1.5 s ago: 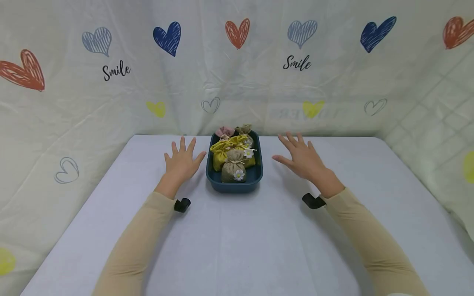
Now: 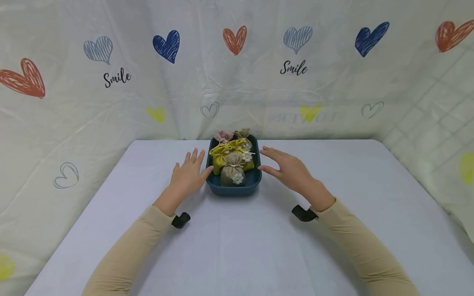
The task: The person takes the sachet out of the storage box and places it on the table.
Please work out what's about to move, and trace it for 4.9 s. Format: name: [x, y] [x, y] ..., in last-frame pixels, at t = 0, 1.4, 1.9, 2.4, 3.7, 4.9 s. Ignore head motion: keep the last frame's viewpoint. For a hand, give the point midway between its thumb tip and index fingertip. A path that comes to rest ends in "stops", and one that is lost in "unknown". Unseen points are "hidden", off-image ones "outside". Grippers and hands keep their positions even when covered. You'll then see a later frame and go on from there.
left hand: [214, 159] [223, 169] [222, 169] unknown
right hand: [267, 161] [248, 158] [246, 157] [244, 158] [244, 161] [242, 156]

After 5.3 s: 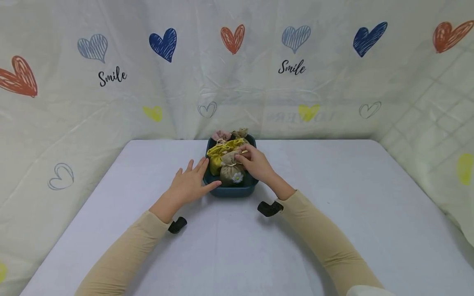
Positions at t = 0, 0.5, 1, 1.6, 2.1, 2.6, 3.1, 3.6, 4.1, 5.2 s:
beige sachet with white flower: [231, 170] [233, 168] [236, 165] [243, 161] [250, 159] [263, 158] [275, 156] [285, 156] [293, 156] [311, 155]
right hand: [242, 155] [245, 152] [249, 148] [257, 144] [266, 142] [280, 140] [293, 138] [303, 138] [313, 138] [331, 140]

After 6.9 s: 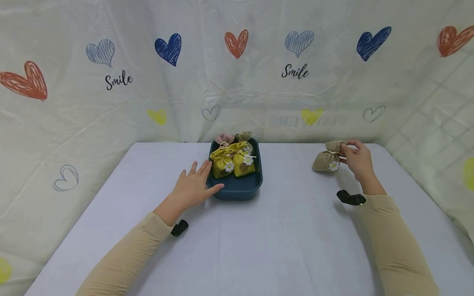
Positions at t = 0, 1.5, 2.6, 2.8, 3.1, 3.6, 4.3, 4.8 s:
right hand: [348, 145] [352, 148] [359, 145] [358, 144] [354, 143] [340, 143] [313, 147] [290, 148]

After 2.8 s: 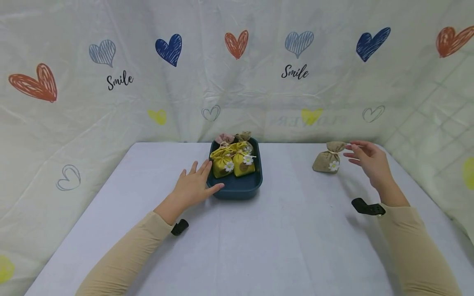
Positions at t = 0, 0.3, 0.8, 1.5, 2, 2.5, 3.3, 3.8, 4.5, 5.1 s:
right hand: [357, 144] [353, 144] [339, 144] [312, 147] [289, 148] [279, 147] [265, 148] [259, 149] [251, 151] [248, 156]

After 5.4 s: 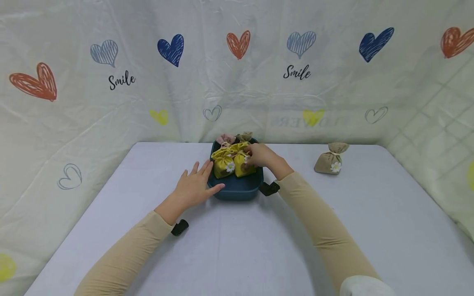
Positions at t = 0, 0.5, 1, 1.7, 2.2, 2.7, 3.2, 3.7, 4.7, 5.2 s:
yellow sachet with white flower: [244, 163] [244, 163] [243, 163] [243, 163] [242, 163] [242, 163] [241, 160] [243, 154] [248, 151] [256, 151]
right hand: [250, 158] [249, 159] [246, 160] [244, 160] [244, 160] [245, 159] [247, 156] [250, 151] [258, 148] [268, 148]

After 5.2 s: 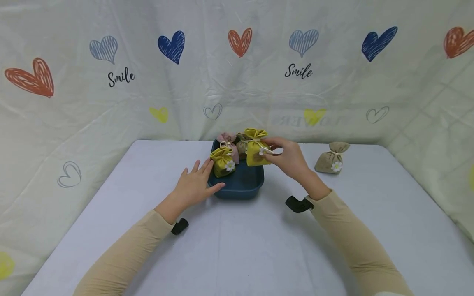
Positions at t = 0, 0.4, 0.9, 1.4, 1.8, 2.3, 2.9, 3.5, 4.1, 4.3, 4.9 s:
yellow sachet with white flower: [257, 150] [265, 151] [274, 151] [282, 151] [290, 152] [299, 153] [310, 154] [325, 157] [337, 159] [340, 158] [351, 159]
right hand: [269, 148] [278, 148] [287, 148] [295, 149] [304, 150] [312, 152] [326, 154] [341, 157] [355, 158] [359, 158] [369, 160]

